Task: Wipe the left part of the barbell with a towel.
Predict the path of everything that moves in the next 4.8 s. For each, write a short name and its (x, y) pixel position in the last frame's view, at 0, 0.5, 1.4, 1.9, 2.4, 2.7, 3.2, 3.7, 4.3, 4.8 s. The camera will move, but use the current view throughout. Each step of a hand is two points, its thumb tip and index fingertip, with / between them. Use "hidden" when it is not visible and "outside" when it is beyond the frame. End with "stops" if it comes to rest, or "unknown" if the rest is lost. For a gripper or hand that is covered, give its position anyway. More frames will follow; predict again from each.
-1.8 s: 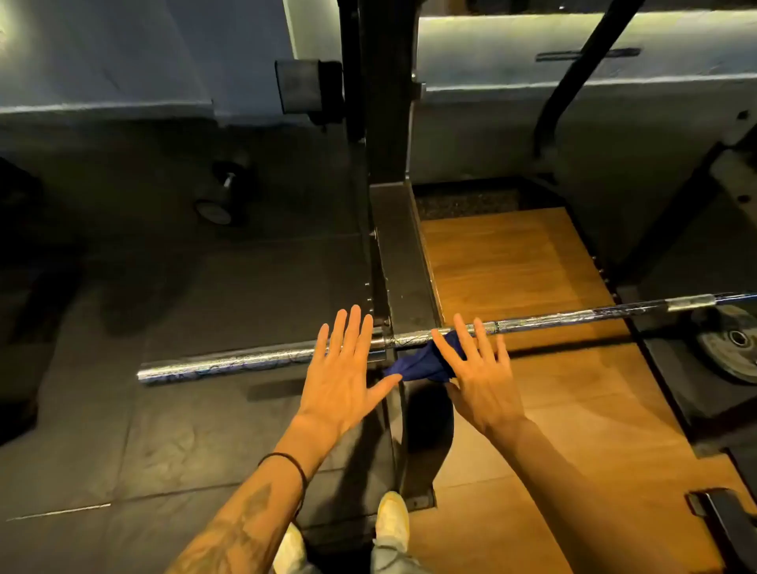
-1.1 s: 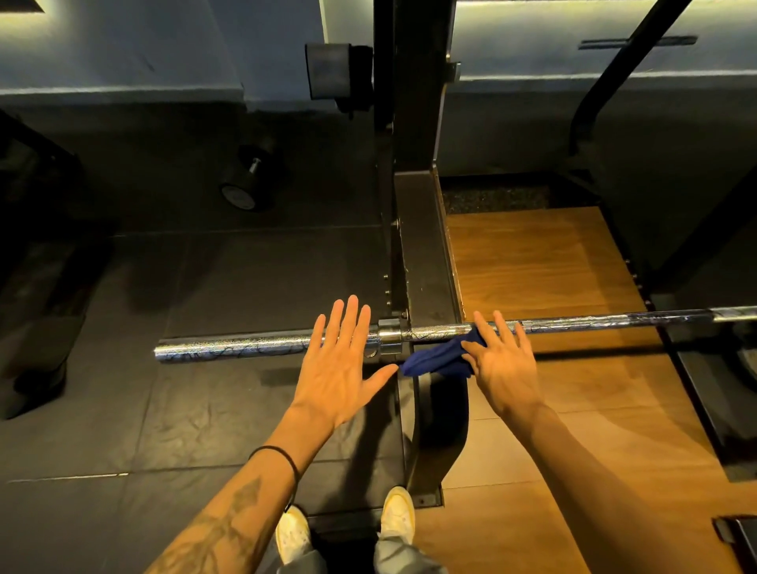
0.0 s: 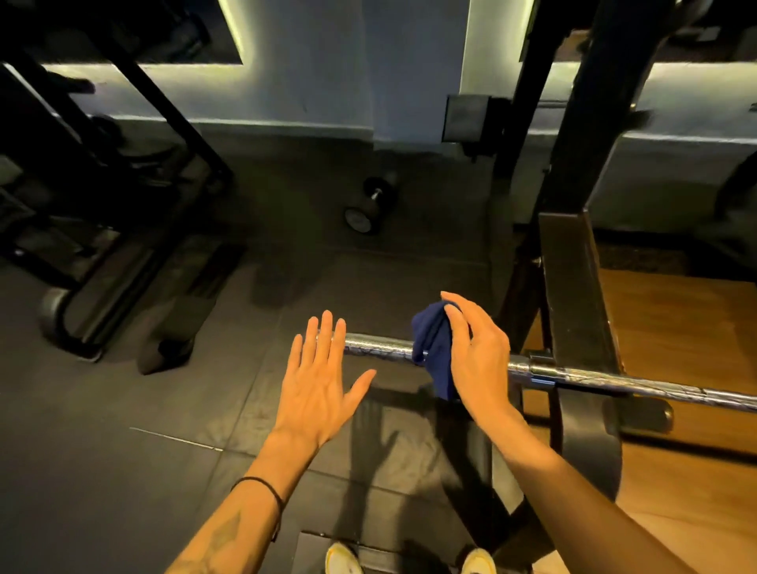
blue towel: (438, 347) (372, 367) (363, 356) (367, 349) (386, 356) (348, 363) (343, 355) (367, 347) (372, 346) (344, 356)
chrome barbell: (538, 372) (538, 372) (538, 372) (538, 372) (538, 372) (538, 372) (419, 379) (425, 376) (427, 369) (427, 371)
left hand: (369, 371)/(336, 324) (329, 375)/(296, 341) (310, 379)/(299, 338) (323, 380)/(312, 339) (323, 379)/(312, 337) (322, 383)/(313, 338) (312, 366)/(315, 345) (316, 342)/(318, 325) (313, 326)/(328, 326) (314, 323)/(329, 334)
right hand: (455, 311)/(443, 295) (355, 334)/(343, 323) (318, 355)/(309, 331) (317, 351)/(314, 326) (330, 343)/(332, 323) (331, 344)/(331, 314) (310, 342)/(311, 314) (318, 348)/(320, 324) (322, 350)/(330, 338) (331, 333)/(334, 330)

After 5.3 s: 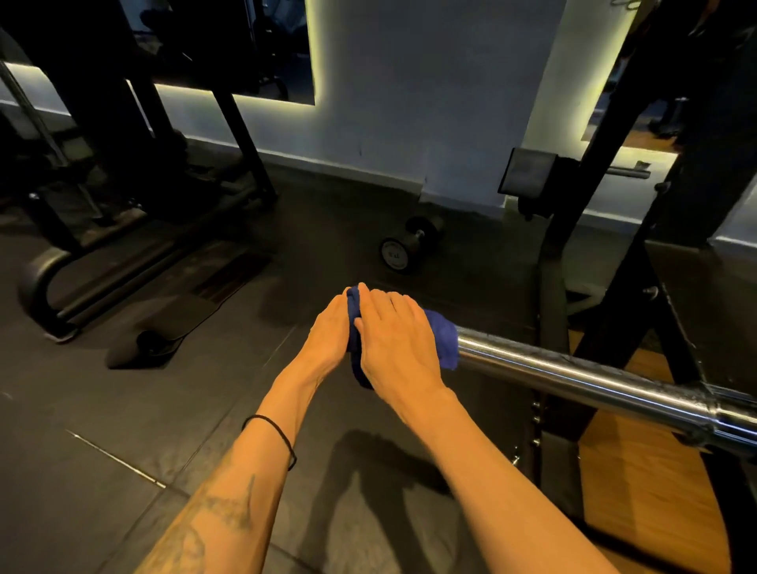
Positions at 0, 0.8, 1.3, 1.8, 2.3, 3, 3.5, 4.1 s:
blue towel: (421, 340) (403, 363) (401, 365) (401, 345) (426, 335) (419, 344) (434, 337) (440, 333)
left hand: (350, 291)/(365, 313) (349, 293)/(375, 304) (353, 292)/(364, 307) (357, 327)/(359, 307) (353, 328)/(367, 286) (352, 337)/(364, 300) (348, 331)/(369, 283) (367, 318)/(368, 288)
right hand: (358, 322)/(366, 305) (378, 331)/(400, 314) (401, 331)/(412, 318) (359, 319)/(373, 300) (361, 334)/(375, 300) (364, 341)/(379, 305) (370, 345)/(385, 306) (381, 346)/(389, 309)

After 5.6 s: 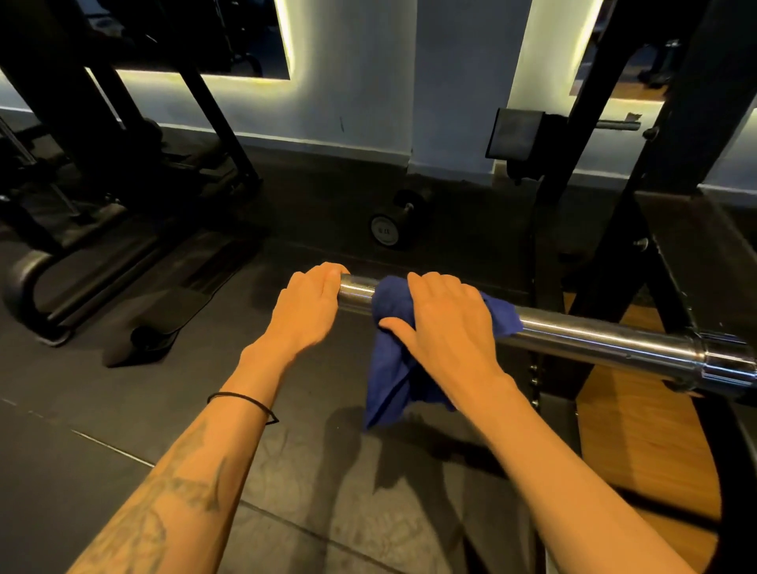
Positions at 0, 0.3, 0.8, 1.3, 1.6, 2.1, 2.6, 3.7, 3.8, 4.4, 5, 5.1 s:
blue towel: (412, 343) (469, 316) (455, 339) (423, 349) (512, 331) (462, 355) (417, 342) (532, 337) (485, 329) (513, 325) (545, 349) (531, 343)
chrome barbell: (550, 331) (557, 335) (565, 336) (569, 339) (593, 346) (575, 340) (566, 337) (591, 343) (584, 342) (581, 341) (615, 349) (585, 343)
left hand: (340, 272)/(348, 278) (346, 286)/(346, 277) (353, 329)/(364, 271) (364, 340)/(370, 274) (375, 344)/(373, 273) (368, 347)/(373, 277) (370, 343)/(372, 281) (382, 330)/(392, 282) (383, 322)/(397, 284) (386, 332)/(390, 277) (386, 328)/(395, 290) (384, 329)/(393, 285)
right hand: (382, 311)/(411, 290) (379, 318)/(407, 287) (418, 320)/(443, 290) (386, 318)/(408, 287) (432, 331)/(464, 300) (426, 326)/(450, 291) (382, 313)/(405, 279) (446, 314)/(442, 277) (406, 309)/(408, 267) (431, 312)/(441, 269) (476, 329)/(494, 321) (444, 326)/(456, 319)

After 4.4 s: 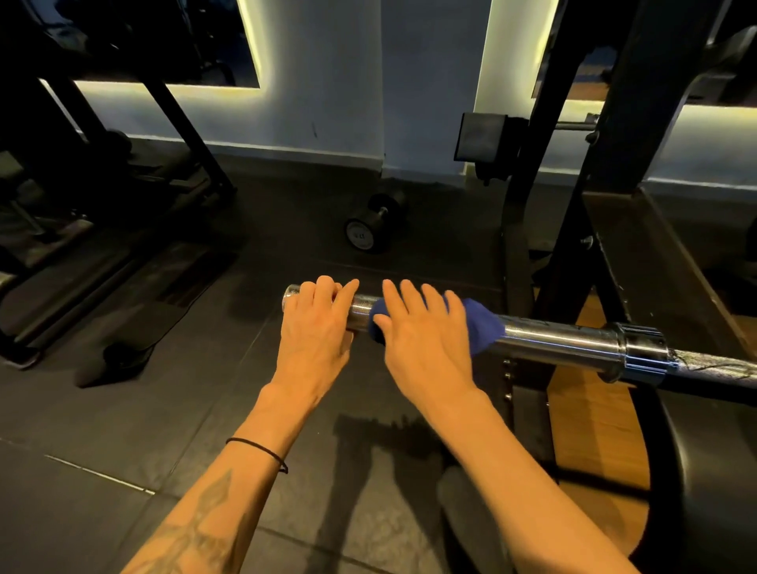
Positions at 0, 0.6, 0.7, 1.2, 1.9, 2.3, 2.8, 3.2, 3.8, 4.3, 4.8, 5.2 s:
blue towel: (459, 325) (488, 347) (476, 342) (443, 357) (435, 354) (397, 345) (451, 335) (440, 359) (428, 368) (388, 352) (455, 329) (444, 364)
chrome barbell: (523, 337) (550, 343) (526, 339) (548, 342) (547, 342) (526, 338) (529, 338) (543, 342) (537, 341) (524, 339) (526, 338) (552, 343)
left hand: (344, 338)/(345, 286) (344, 335)/(349, 298) (342, 336)/(347, 293) (358, 342)/(356, 295) (354, 334)/(355, 298) (356, 327)/(365, 291) (356, 323)/(356, 304) (355, 341)/(364, 293) (359, 342)/(363, 293) (355, 325)/(364, 298) (367, 339)/(367, 290) (352, 341)/(360, 291)
right hand: (383, 317)/(392, 276) (425, 332)/(442, 323) (395, 330)/(407, 323) (435, 310)/(452, 309) (428, 311)/(444, 309) (370, 311)/(385, 283) (375, 315)/(391, 287) (428, 317)/(442, 292) (419, 322)/(438, 288) (374, 312)/(392, 279) (382, 311)/(397, 284) (429, 325)/(452, 293)

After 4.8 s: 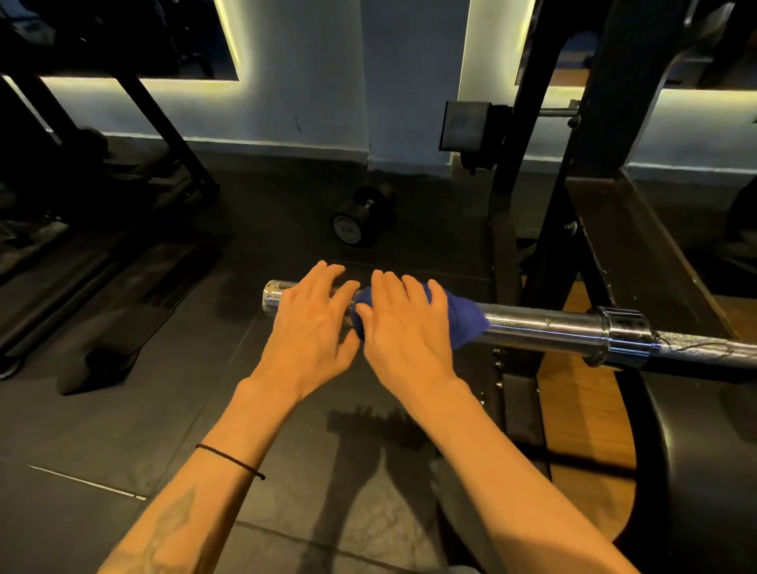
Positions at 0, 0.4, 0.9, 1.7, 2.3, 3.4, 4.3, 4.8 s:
blue towel: (440, 320) (430, 355) (374, 349) (398, 359) (361, 351) (501, 330) (475, 327) (510, 332)
chrome barbell: (512, 325) (538, 330) (511, 324) (517, 326) (511, 326) (562, 331) (530, 328) (575, 332)
left hand: (352, 333)/(350, 283) (337, 336)/(343, 284) (339, 329)/(346, 285) (337, 332)/(344, 285) (330, 322)/(339, 287) (369, 328)/(352, 275) (371, 331)/(372, 292) (399, 325)/(377, 283)
right hand: (365, 304)/(381, 276) (413, 317)/(437, 283) (350, 305)/(370, 266) (378, 303)/(405, 272) (339, 303)/(360, 263) (417, 318)/(442, 280) (380, 308)/(399, 267) (432, 319)/(464, 284)

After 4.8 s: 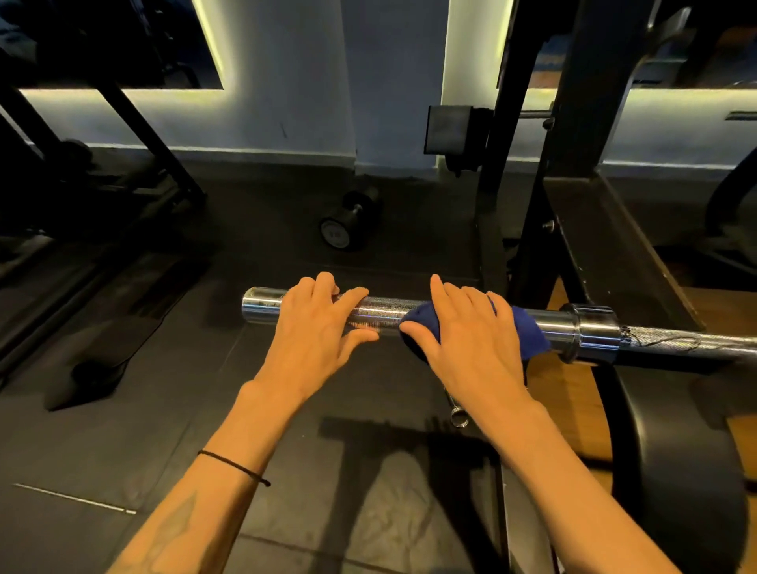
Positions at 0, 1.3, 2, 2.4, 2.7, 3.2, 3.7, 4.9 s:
blue towel: (485, 331) (430, 349) (434, 359) (531, 340) (426, 358) (533, 332) (481, 361) (452, 356)
chrome barbell: (546, 329) (540, 330) (541, 330) (586, 333) (538, 330) (585, 331) (590, 334) (561, 331)
left hand: (377, 328)/(355, 287) (365, 344)/(374, 292) (371, 343)/(388, 292) (389, 346)/(395, 294) (389, 343)/(406, 298) (416, 345)/(412, 291) (403, 349)/(410, 304) (410, 343)/(414, 284)
right hand: (408, 321)/(440, 285) (396, 317)/(427, 279) (408, 333)/(424, 278) (445, 321)/(465, 285) (402, 322)/(418, 270) (434, 323)/(455, 273) (455, 329)/(484, 286) (408, 326)/(422, 263)

